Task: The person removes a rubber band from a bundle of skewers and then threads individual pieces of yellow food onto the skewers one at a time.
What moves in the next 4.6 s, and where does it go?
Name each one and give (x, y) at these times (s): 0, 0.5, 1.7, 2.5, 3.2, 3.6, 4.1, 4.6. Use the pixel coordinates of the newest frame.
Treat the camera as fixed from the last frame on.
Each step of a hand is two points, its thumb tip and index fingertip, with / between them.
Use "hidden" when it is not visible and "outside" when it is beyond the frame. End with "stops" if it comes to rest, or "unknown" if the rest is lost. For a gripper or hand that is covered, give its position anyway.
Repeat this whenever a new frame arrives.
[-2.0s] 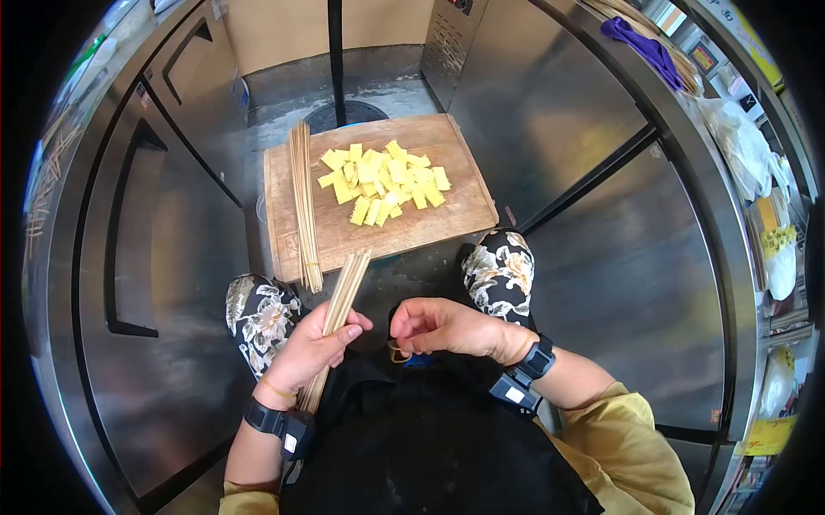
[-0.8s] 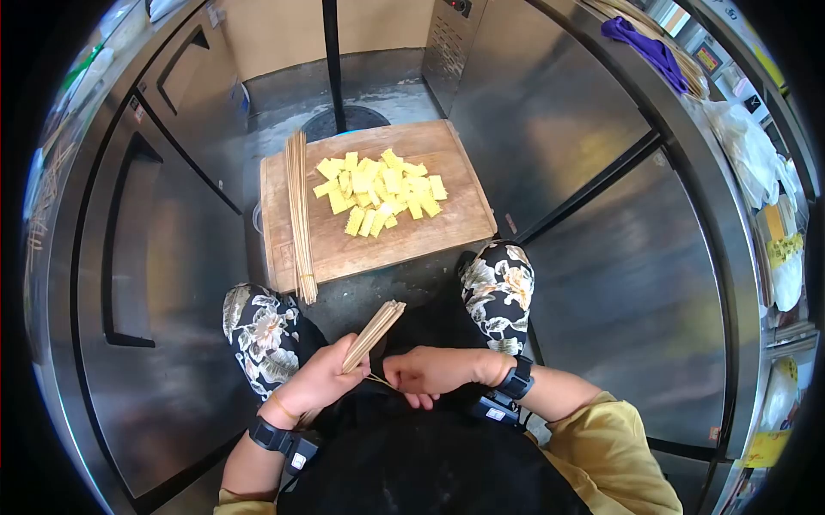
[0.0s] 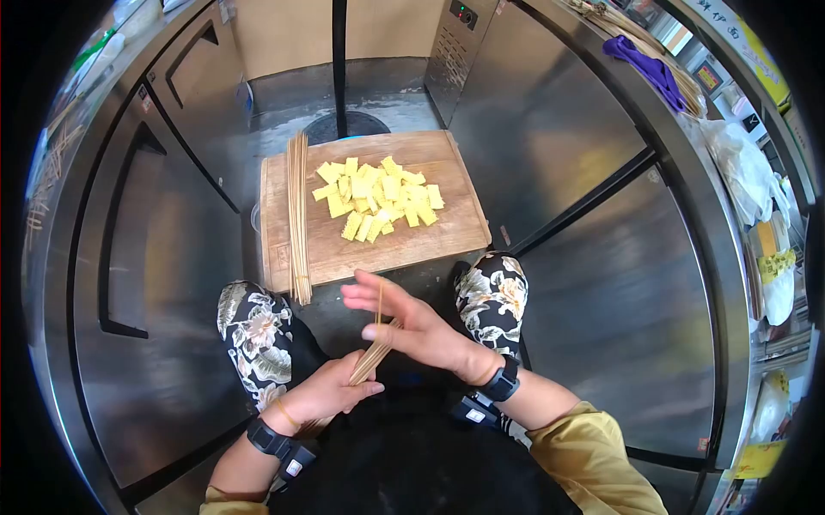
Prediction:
bundle of bamboo skewers: (338, 391) (308, 387) (317, 389) (281, 370) (272, 377) (282, 382) (287, 397) (260, 366)
yellow rubber band: (379, 313) (387, 347) (386, 325) (362, 335) (390, 332) (388, 325) hidden hidden
left hand: (384, 388)/(371, 380) (367, 387)/(351, 372) (370, 382)/(360, 362) (349, 362)/(342, 337) (364, 370)/(364, 330) (353, 371)/(358, 335) (378, 383)/(366, 364) (353, 372)/(340, 357)
right hand: (369, 334)/(355, 275) (394, 366)/(368, 322) (412, 289)/(403, 309) (396, 363)/(367, 344) (416, 300)/(397, 290) (442, 288)/(397, 276) (391, 371)/(384, 340) (382, 376)/(388, 348)

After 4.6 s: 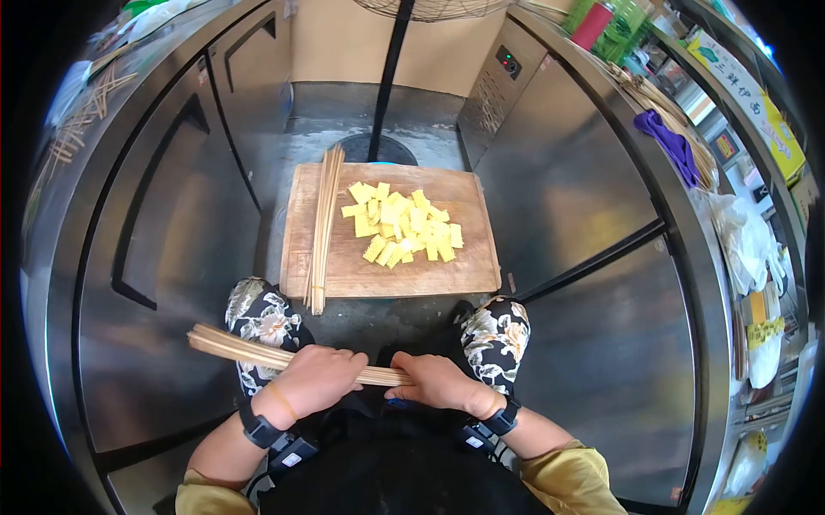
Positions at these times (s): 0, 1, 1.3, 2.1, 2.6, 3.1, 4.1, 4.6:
bundle of bamboo skewers: (307, 364) (483, 200) (477, 207) (467, 203) (467, 227) stops
bundle of bamboo skewers: (324, 228) (324, 228) (324, 228) (324, 228) (325, 223) (442, 220) (307, 295) (373, 295)
left hand: (362, 386)/(352, 371) (320, 296)/(301, 269) (323, 294)/(308, 267) (323, 289)/(310, 269) (326, 302)/(319, 289) (325, 327)/(317, 303) (324, 304)/(328, 288) (395, 336)/(386, 316)
right hand: (388, 394)/(397, 370) (479, 268)/(485, 262) (483, 272)/(485, 259) (472, 277)/(473, 267) (377, 306)/(379, 292) (384, 235)/(387, 244) (317, 355)/(324, 348) (439, 270)/(467, 140)

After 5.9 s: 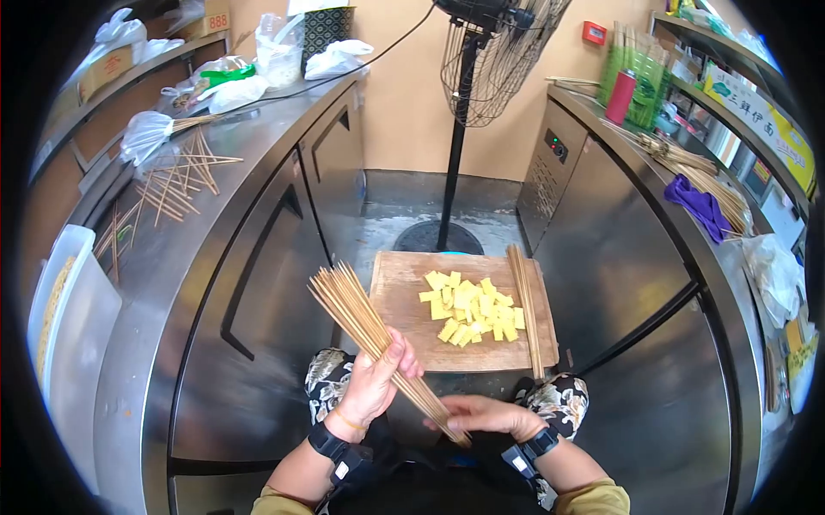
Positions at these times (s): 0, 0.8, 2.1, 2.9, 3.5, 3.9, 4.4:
bundle of bamboo skewers: (384, 350) (430, 372) (455, 418) (444, 417) stops
yellow rubber band: hidden hidden (481, 391) (510, 379) (473, 399) hidden hidden
left hand: (397, 342)/(401, 345) (427, 363)/(440, 367) (473, 425)/(469, 420) (456, 418)/(455, 425) (450, 418)/(450, 419) (453, 420)/(454, 419) (453, 417)/(457, 413)
right hand: (447, 425)/(426, 413) (488, 446)/(486, 447) (489, 401)/(494, 394) (514, 377)/(519, 379) (475, 397)/(477, 396) stops

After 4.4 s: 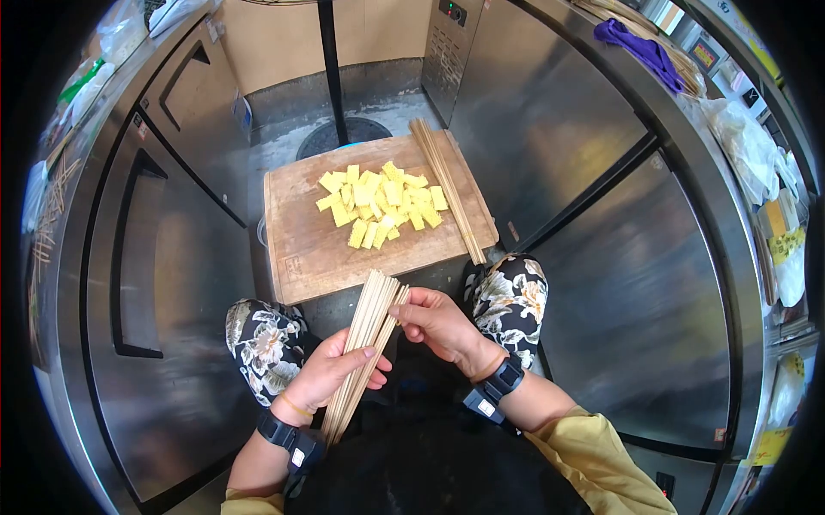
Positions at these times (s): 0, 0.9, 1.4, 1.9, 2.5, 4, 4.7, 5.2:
bundle of bamboo skewers: (360, 354) (340, 350) (342, 351) (345, 352) (355, 350) (326, 345) (380, 350) (347, 378)
yellow rubber band: hidden (370, 347) (373, 354) (375, 351) (380, 359) (369, 344) (407, 347) (414, 354)
left hand: (372, 349)/(379, 340) (369, 351)/(360, 336) (371, 356)/(362, 339) (376, 355)/(366, 340) (377, 358)/(377, 336) (350, 343)/(343, 317) (383, 378)/(372, 331) (371, 380)/(365, 349)
right hand: (392, 308)/(391, 310) (373, 349)/(373, 345) (375, 355)/(376, 352) (382, 341)/(374, 336) (403, 336)/(386, 345) (395, 347)/(409, 369) (438, 281)/(397, 281) (436, 337)/(407, 320)

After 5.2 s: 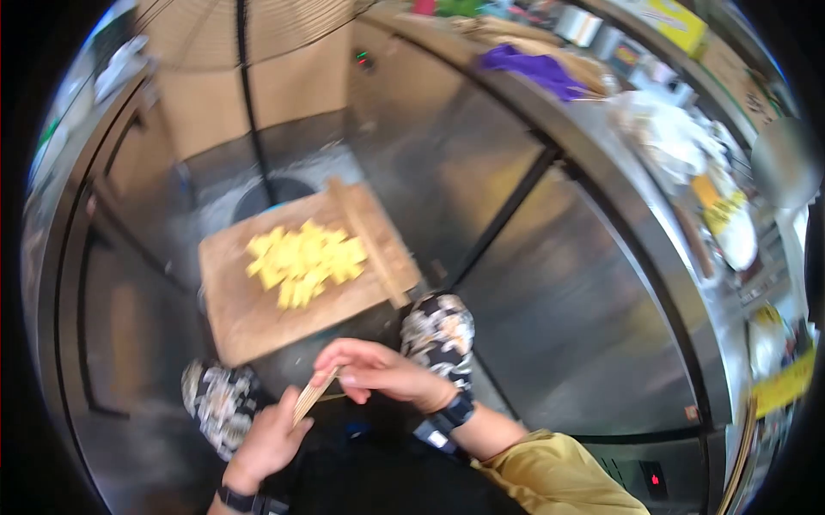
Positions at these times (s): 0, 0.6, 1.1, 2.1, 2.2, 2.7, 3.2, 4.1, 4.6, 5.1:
bundle of bamboo skewers: (286, 425) (278, 420) (263, 433) (211, 350) (204, 360) (229, 362) (260, 378) (309, 320) (280, 371) (272, 397)
yellow rubber band: (329, 397) (317, 377) (323, 376) hidden hidden hidden hidden hidden hidden hidden
left hand: (308, 425)/(297, 398) (305, 412)/(289, 376) (297, 416)/(301, 380) (187, 361)/(183, 337) (177, 369)/(193, 334) (204, 348)/(217, 343) (225, 357)/(238, 341) (314, 346)/(308, 334) (283, 388)/(286, 377) (275, 399)/(282, 386)
right hand: (343, 379)/(319, 367) (352, 328)/(329, 336) (337, 365)/(321, 331) (320, 412)/(321, 405) (322, 424)/(323, 417) (320, 423)/(320, 409) (342, 430)/(344, 419) (311, 314)/(307, 292) (291, 371)/(283, 358) (288, 377)/(290, 378)

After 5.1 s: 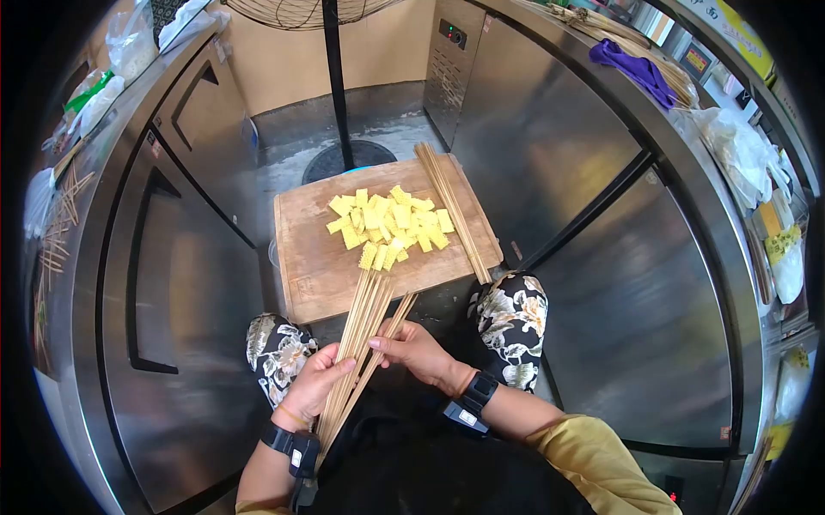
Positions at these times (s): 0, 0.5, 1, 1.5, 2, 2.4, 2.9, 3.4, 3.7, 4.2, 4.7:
bundle of bamboo skewers: (351, 360) (345, 362) (350, 362) (353, 363) (338, 358) (330, 354) (349, 352) (353, 351) (352, 357) stops
single bamboo skewer: hidden hidden hidden (382, 366) (453, 323) (443, 282) hidden hidden hidden hidden hidden
single bamboo skewer: hidden hidden hidden hidden hidden hidden hidden (397, 323) (398, 327) (403, 328) (424, 308)
left hand: (355, 363)/(362, 350) (361, 367)/(360, 347) (365, 366)/(364, 348) (368, 369)/(366, 349) (349, 360)/(350, 350) (340, 359)/(342, 343) (357, 371)/(350, 357) stops
right hand: (372, 342)/(373, 343) (376, 337)/(375, 337) (377, 334)/(379, 336) (379, 335)/(383, 336) (501, 252)/(496, 253) (494, 226)/(473, 263) (352, 323)/(348, 306) (366, 318)/(362, 313) (368, 321)/(365, 320) (370, 323)/(370, 321) (421, 275)/(422, 276)

